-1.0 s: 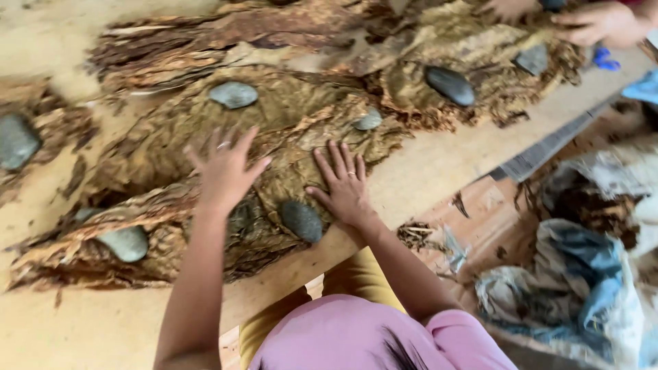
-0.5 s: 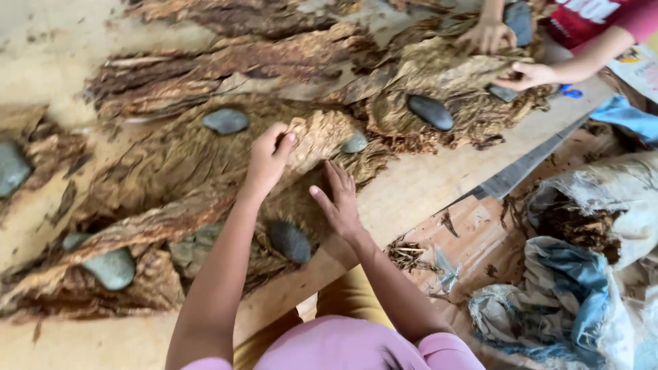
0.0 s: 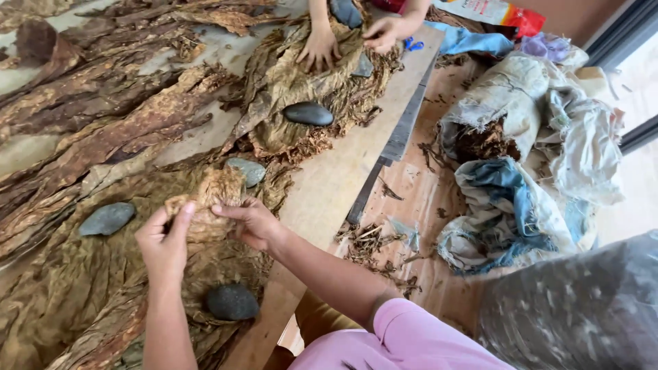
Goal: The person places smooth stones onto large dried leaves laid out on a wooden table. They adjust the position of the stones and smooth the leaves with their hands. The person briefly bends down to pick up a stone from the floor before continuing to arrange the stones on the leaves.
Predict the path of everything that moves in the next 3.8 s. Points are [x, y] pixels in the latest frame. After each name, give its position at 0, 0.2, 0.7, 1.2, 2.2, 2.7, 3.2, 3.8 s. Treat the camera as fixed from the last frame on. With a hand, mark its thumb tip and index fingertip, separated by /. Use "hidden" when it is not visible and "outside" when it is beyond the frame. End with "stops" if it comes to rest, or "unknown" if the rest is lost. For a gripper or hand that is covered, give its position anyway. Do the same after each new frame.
large dried tobacco leaf: [175, 257] [178, 246] [148, 270] [159, 268] [128, 259] [150, 249] [150, 261] [136, 284]
left hand: [193, 204]/[190, 201] [151, 191]/[150, 184] [133, 170]/[137, 193] [154, 184]/[146, 181] [69, 254]/[76, 266] [45, 241]/[49, 252] [44, 259]/[30, 256] outside
right hand: [216, 209]/[218, 199] [227, 208]/[235, 205] [248, 191]/[250, 191] [239, 182]/[256, 155] [196, 238]/[191, 230] [239, 277]/[232, 277] [222, 306]/[209, 269] [145, 364]/outside

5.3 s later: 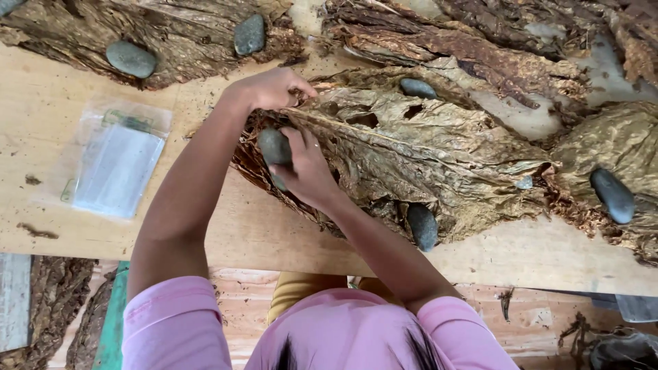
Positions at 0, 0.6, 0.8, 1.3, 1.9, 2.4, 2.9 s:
large gray-green stone: [275, 148] [294, 115] [290, 118] [288, 108] [291, 118] stops
left hand: [283, 104]/[317, 101] [277, 101]/[285, 93] [257, 91]/[264, 92] [236, 111]/[237, 107] [322, 182]/[318, 154] [396, 202]/[404, 178] [394, 202]/[402, 176]
right hand: [276, 167]/[281, 133] [288, 113]/[306, 95] [281, 117]/[296, 101] [282, 116]/[292, 111] [418, 166]/[413, 150] [417, 229]/[431, 210] [417, 231]/[431, 212]

